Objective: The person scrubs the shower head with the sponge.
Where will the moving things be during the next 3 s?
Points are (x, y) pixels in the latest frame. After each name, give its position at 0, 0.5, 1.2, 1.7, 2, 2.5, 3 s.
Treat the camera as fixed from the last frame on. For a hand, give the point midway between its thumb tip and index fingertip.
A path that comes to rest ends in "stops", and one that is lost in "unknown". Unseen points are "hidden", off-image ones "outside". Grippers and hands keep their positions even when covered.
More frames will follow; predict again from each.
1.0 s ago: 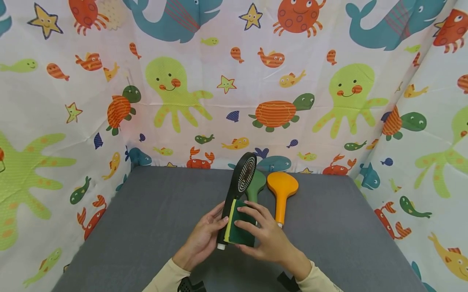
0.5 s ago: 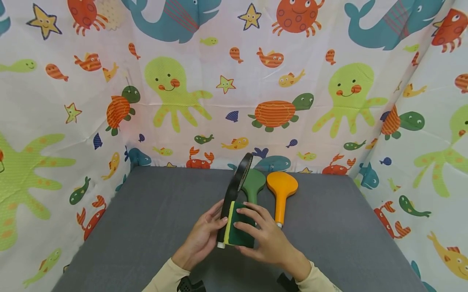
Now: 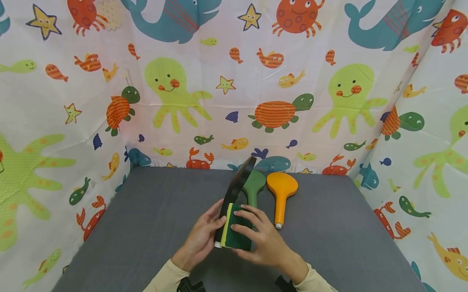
black shower head: (234, 191) (223, 188) (216, 188) (216, 189) stops
green and yellow sponge: (237, 227) (247, 223) (268, 215) (274, 216) (276, 216) (278, 214) (288, 212)
left hand: (229, 206) (221, 201) stops
right hand: (233, 237) (242, 233) (264, 221) (270, 221) (271, 221) (274, 219) (285, 216)

